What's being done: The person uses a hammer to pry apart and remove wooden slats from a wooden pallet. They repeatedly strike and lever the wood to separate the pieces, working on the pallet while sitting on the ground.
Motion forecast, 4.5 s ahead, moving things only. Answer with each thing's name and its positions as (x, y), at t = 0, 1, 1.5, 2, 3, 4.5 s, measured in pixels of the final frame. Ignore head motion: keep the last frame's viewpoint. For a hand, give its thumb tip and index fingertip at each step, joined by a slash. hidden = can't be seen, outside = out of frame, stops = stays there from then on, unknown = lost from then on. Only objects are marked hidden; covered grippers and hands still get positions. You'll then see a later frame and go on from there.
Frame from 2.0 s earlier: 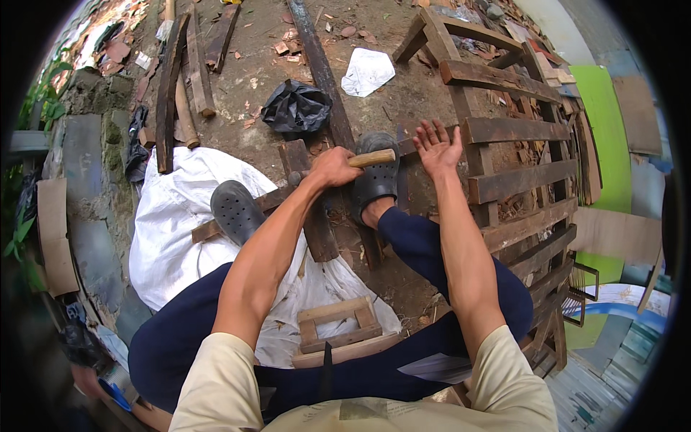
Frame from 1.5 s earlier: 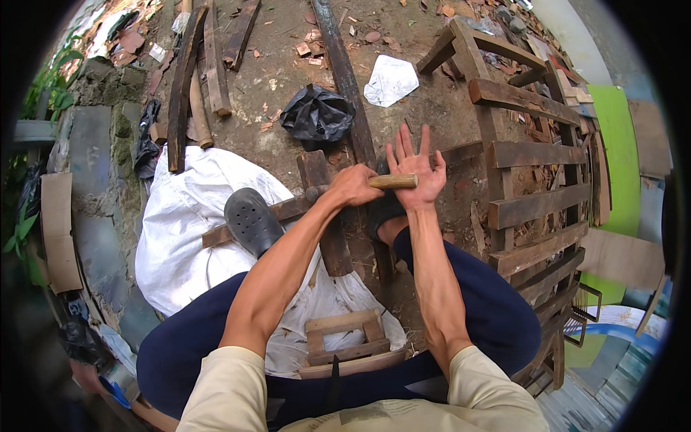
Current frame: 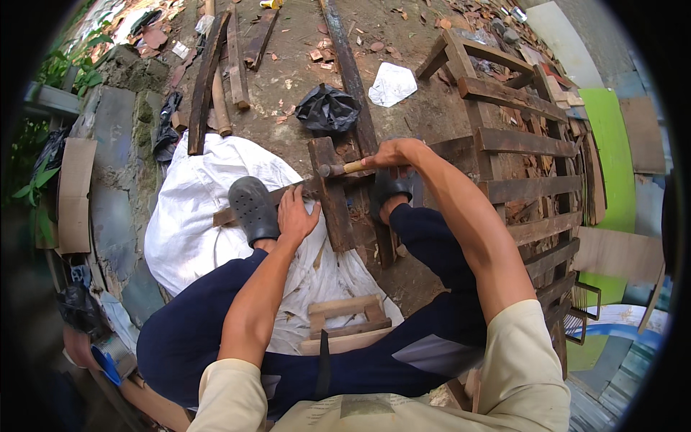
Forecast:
claw hammer with wooden handle: (354, 166) (355, 167) (358, 181) (342, 176) (381, 251) (402, 144)
left hand: (318, 203)/(299, 186) (325, 180)/(307, 180) (342, 204)/(306, 196) (301, 190)/(296, 197) (349, 203)/(369, 213) (315, 203)/(285, 191)
right hand: (361, 162)/(388, 172) (362, 168)/(396, 162) (365, 186)/(392, 181) (351, 191)/(373, 186) (396, 266)/(430, 247) (385, 138)/(387, 149)

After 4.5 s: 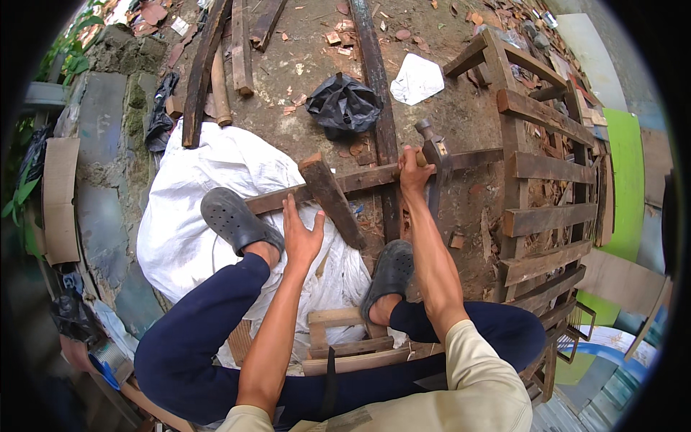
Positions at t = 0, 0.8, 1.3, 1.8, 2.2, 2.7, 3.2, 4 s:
claw hammer with wooden handle: (425, 154) (417, 167) (380, 210) (381, 235) (412, 233) (426, 248) (398, 240) (429, 180)
left hand: (323, 214)/(289, 196) (340, 193)/(320, 179) (290, 172)/(355, 159) (305, 192)/(347, 172) (294, 214)/(346, 186) (326, 258)/(381, 224) (366, 214)/(373, 197) (347, 205)/(364, 215)
right hand: (407, 146)/(408, 159) (397, 162)/(407, 177) (391, 246)/(414, 225) (394, 269)/(426, 251) (426, 250)/(446, 236) (422, 255)/(441, 232) (399, 268)/(409, 244) (444, 144)/(450, 170)

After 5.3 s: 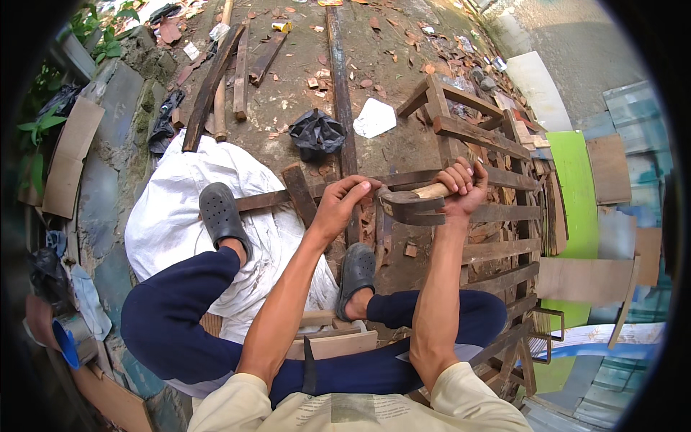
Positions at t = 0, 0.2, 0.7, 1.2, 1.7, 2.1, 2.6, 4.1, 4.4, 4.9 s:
claw hammer with wooden handle: (428, 193) (448, 203) (431, 206) (403, 222) (297, 214) (334, 230) (351, 214) (303, 207) (294, 215) (318, 205)
short dark wooden block: (303, 199) (303, 199) (303, 199) (303, 199) (303, 199) (303, 199) (303, 199) (279, 248) (285, 279) (290, 300)
long brown wooden slat: (329, 190) (329, 190) (329, 190) (329, 190) (329, 190) (347, 187) (337, 194) (337, 187) (337, 187) (345, 188)
left hand: (366, 185)/(378, 188) (388, 202)/(401, 198) (376, 196)/(397, 194) (349, 203)/(384, 216) (258, 166)/(272, 196) (284, 193)/(269, 202) (279, 235)/(263, 195) (273, 259)/(259, 242) (260, 287)/(249, 273) (245, 230)/(253, 207)
right hand: (480, 163)/(474, 177) (509, 172)/(501, 186) (511, 196)/(501, 213) (428, 181)/(425, 198) (325, 243)/(318, 226) (327, 240)/(331, 249) (344, 223)/(347, 228) (306, 218)/(313, 210) (303, 227)/(308, 213) (313, 222)/(320, 207)

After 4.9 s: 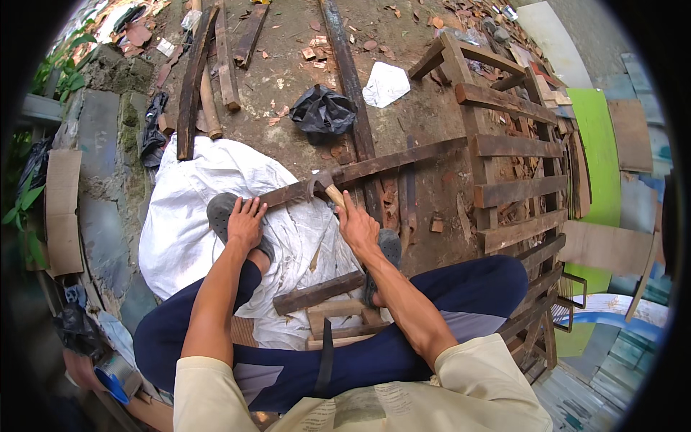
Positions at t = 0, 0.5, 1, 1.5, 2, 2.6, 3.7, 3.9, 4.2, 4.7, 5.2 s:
claw hammer with wooden handle: (335, 195) (340, 216) (372, 189) (365, 189) (317, 208) (316, 208) (410, 181) (365, 186) (383, 150) (398, 180) (358, 195)
right hand: (331, 216)/(337, 197) (347, 226)/(352, 211) (371, 196)/(376, 195) (355, 203)/(359, 206) (327, 225)/(325, 203) (322, 226)/(327, 206) (412, 185)/(400, 187) (376, 185)/(369, 186) (387, 158)/(376, 165) (395, 185)/(384, 188) (356, 213)/(365, 193)

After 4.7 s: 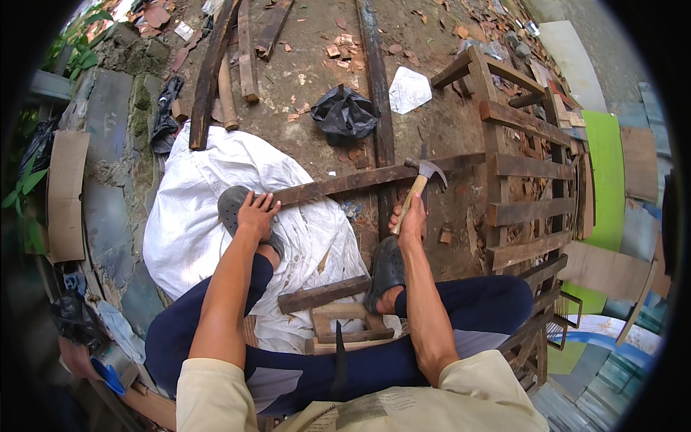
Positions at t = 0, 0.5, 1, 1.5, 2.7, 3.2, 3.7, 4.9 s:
claw hammer with wooden handle: (416, 190) (376, 202) (323, 220) (322, 217) (364, 194) (448, 187) (429, 186) (426, 183)
right hand: (412, 195)/(401, 197) (373, 221)/(383, 202) (331, 241)/(329, 220) (338, 232)/(332, 210) (367, 216)/(372, 193) (442, 190)/(434, 188) (416, 193)/(412, 198) (417, 190)/(415, 192)

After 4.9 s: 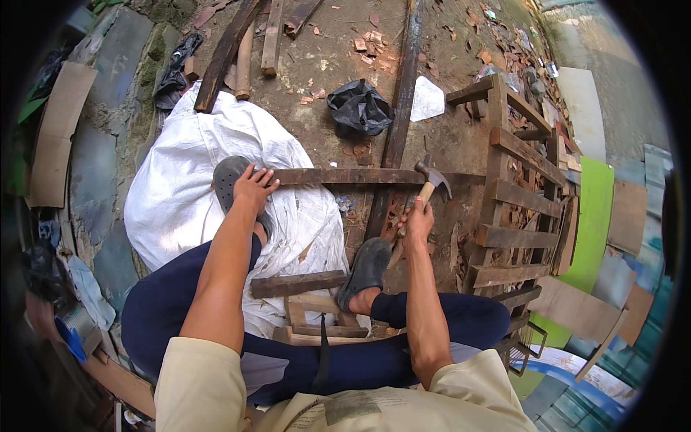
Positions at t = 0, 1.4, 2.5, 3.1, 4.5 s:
claw hammer with wooden handle: (425, 193) (346, 198) (366, 192) (426, 191) (434, 200)
right hand: (415, 198)/(412, 199) (348, 215)/(353, 196) (360, 208)/(369, 187) (420, 197)/(423, 191) (428, 199)/(420, 201)

